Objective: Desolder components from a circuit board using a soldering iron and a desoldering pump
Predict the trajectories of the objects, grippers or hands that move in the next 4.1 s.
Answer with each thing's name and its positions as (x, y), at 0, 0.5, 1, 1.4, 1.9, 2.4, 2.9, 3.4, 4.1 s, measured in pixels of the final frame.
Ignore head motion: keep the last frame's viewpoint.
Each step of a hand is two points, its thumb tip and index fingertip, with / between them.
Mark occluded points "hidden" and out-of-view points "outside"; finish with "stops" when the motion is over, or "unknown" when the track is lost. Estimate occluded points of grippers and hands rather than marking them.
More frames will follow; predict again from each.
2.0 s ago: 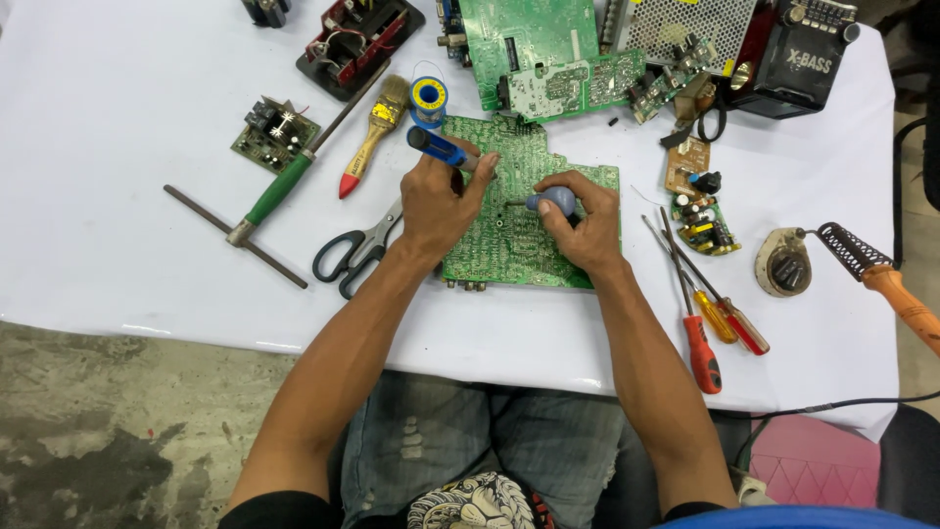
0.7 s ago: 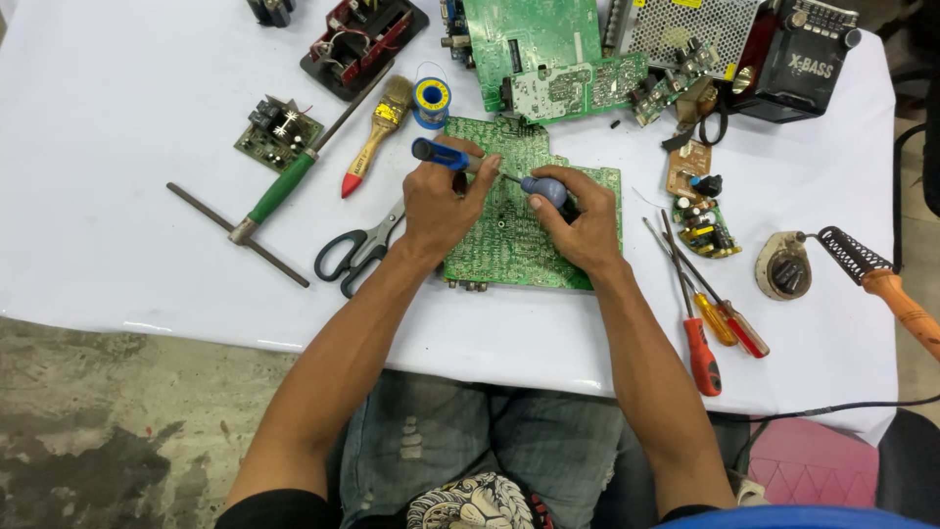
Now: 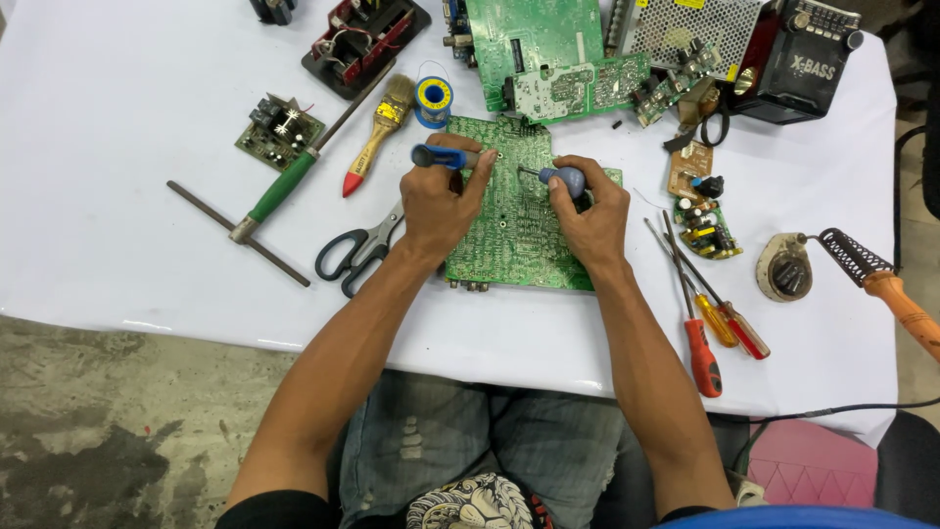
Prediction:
blue and grey desoldering pump: (451, 159) (468, 173) (464, 163) (461, 168) (457, 162) (457, 158) (462, 160) (463, 163) (469, 163)
blue-grey handled soldering iron: (560, 178) (554, 179) (549, 183) (546, 177) (537, 187) (540, 183) (540, 186) (547, 190) (550, 201)
left hand: (491, 155)/(476, 161) (506, 159)/(493, 154) (503, 157)/(488, 153) (500, 155)/(487, 148) (498, 159)/(484, 163) (497, 158)/(480, 167) (499, 161)/(480, 172) (502, 161)/(485, 166) (507, 173)/(493, 173)
right hand: (552, 183)/(557, 164) (543, 186)/(550, 163) (535, 192)/(543, 166) (530, 192)/(541, 158) (527, 199)/(530, 170) (533, 193)/(536, 166) (529, 195)/(534, 169) (536, 195)/(536, 172) (537, 198)/(534, 187)

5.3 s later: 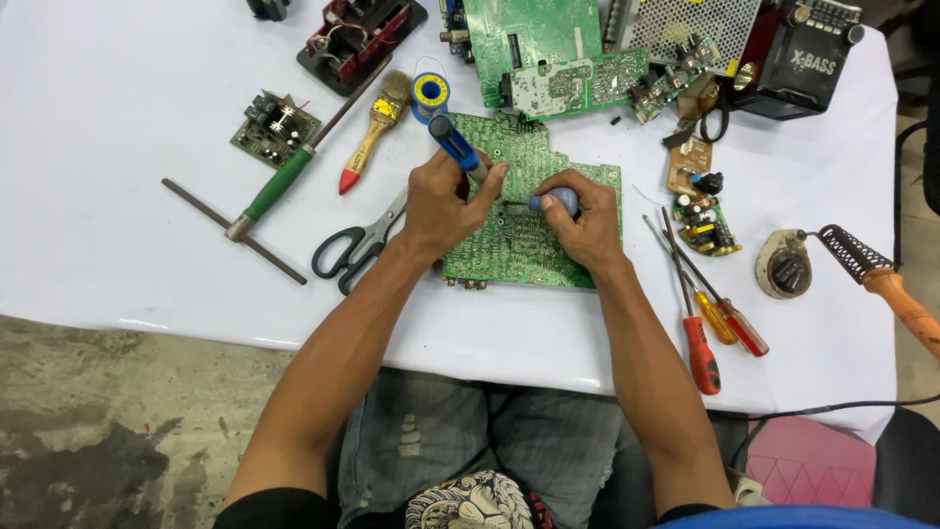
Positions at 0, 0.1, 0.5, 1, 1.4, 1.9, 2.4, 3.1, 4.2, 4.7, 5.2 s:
blue and grey desoldering pump: (463, 153) (463, 155) (480, 163) (467, 157) (469, 171) (472, 170) (472, 170) (471, 170) (474, 173) (499, 210) (498, 205)
blue-grey handled soldering iron: (554, 203) (554, 202) (564, 196) (588, 180) (602, 173) (589, 167) (575, 169) (564, 181) (580, 182) stops
left hand: (505, 167)/(490, 170) (505, 170)/(490, 171) (519, 184)/(501, 181) (508, 170)/(492, 165) (515, 172)/(502, 163) (511, 165)/(499, 155) (508, 164)/(497, 154) (512, 170)/(502, 165) (520, 181)/(511, 167) (537, 224)/(541, 206) (531, 217)/(536, 200)
right hand: (540, 196)/(533, 190) (541, 196)/(535, 191) (552, 189)/(547, 185) (581, 170)/(575, 171) (600, 162)/(596, 161) (585, 162)/(587, 151) (564, 168)/(572, 150) (554, 181)/(555, 167) (573, 170)/(569, 173) (573, 169)/(567, 172) (581, 167)/(573, 170)

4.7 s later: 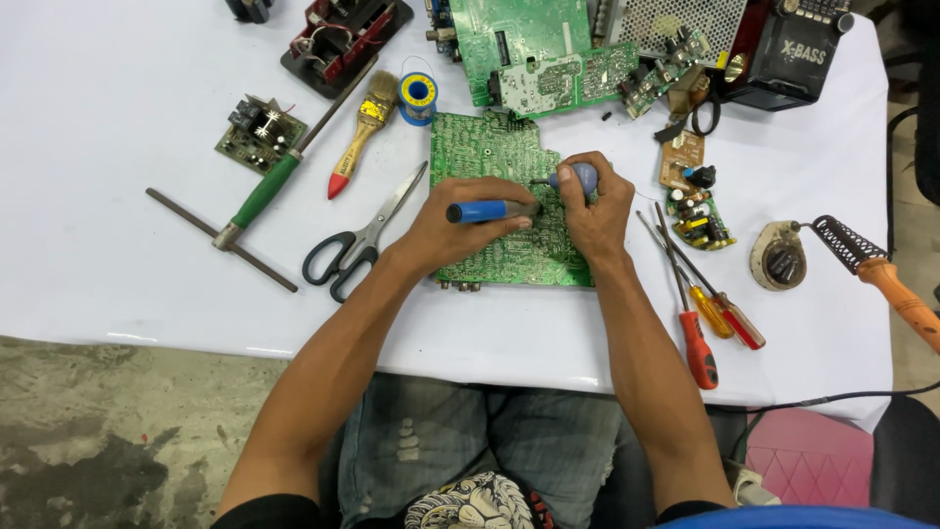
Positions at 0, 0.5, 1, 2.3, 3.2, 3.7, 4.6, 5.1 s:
blue and grey desoldering pump: (492, 210) (491, 205) (489, 198) (480, 185) (530, 195) (511, 186) (513, 215) (474, 201)
blue-grey handled soldering iron: (571, 178) (576, 176) (581, 176) (604, 174) (606, 172) (612, 171) (628, 207) (594, 229)
left hand: (530, 223)/(533, 205) (524, 216)/(529, 199) (525, 211)/(529, 192) (519, 189)/(518, 172) (565, 212)/(571, 194) (551, 207)/(552, 189) (553, 214)/(548, 199) (519, 212)/(520, 196)
right hand: (566, 166)/(560, 170) (573, 165)/(566, 167) (578, 159)/(572, 167) (595, 156)/(590, 172) (600, 146)/(595, 167) (602, 152)/(599, 165) (626, 199)/(618, 198) (570, 223)/(581, 219)

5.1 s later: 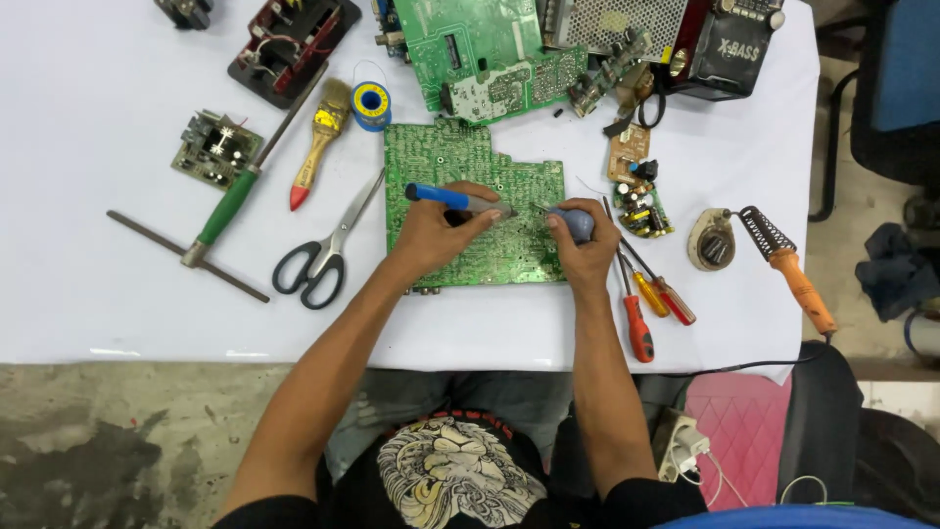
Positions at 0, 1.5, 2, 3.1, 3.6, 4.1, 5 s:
blue and grey desoldering pump: (457, 200) (480, 258) (490, 271) (490, 269) (473, 259) (440, 224) (444, 236)
blue-grey handled soldering iron: (568, 220) (541, 232) (540, 238) (544, 235) (539, 233) (543, 204) (548, 200)
left hand: (497, 211)/(499, 196) (507, 233)/(496, 219) (511, 238)/(502, 230) (512, 237)/(501, 229) (501, 228)/(487, 218) (472, 198)/(461, 193) (479, 211)/(463, 206)
right hand: (546, 215)/(557, 211) (518, 231)/(536, 219) (522, 239)/(536, 225) (527, 228)/(539, 220) (521, 236)/(534, 218) (529, 203)/(536, 189) (539, 201)/(548, 187)

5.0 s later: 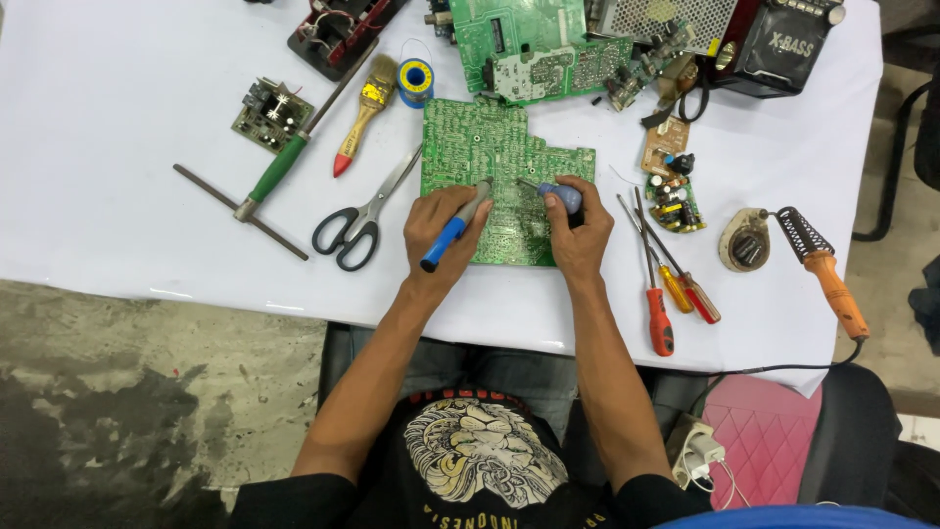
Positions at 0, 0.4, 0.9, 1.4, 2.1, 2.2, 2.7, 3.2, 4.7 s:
blue-grey handled soldering iron: (558, 194) (558, 197) (559, 195) (562, 195) (536, 197) (546, 191) (550, 187) (537, 200) (556, 194)
right hand: (550, 195)/(559, 181) (551, 195)/(555, 187) (556, 192)/(560, 183) (560, 192)/(561, 185) (535, 208)/(538, 185) (546, 199)/(551, 177) (550, 196)/(556, 174) (529, 210)/(538, 187) (553, 199)/(561, 179)

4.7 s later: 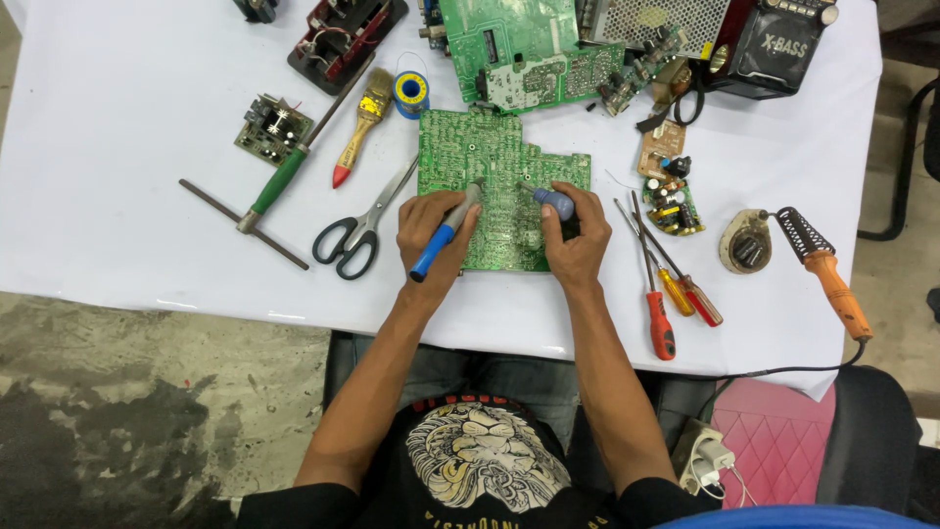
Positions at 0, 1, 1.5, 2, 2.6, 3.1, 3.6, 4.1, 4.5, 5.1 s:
blue and grey desoldering pump: (446, 232) (437, 211) (445, 196) (450, 186) (454, 185) (455, 188) (457, 186) (455, 192) stops
blue-grey handled soldering iron: (551, 200) (521, 214) (522, 212) (534, 204) (532, 202) (550, 198) stops
left hand: (478, 205)/(463, 200) (483, 210)/(462, 191) (481, 202)/(471, 183) (480, 188)/(474, 173) (483, 189)/(473, 173) (485, 197)/(476, 181) (488, 196)/(478, 178) (482, 189)/(472, 172) (480, 189)/(471, 173) (489, 198)/(478, 180)
right hand: (548, 205)/(555, 186) (514, 227)/(519, 201) (514, 224)/(521, 198) (526, 212)/(535, 189) (521, 214)/(532, 187) (545, 206)/(554, 184) (537, 211)/(544, 192) (540, 204)/(551, 183) (537, 208)/(546, 185) (537, 208)/(545, 188)

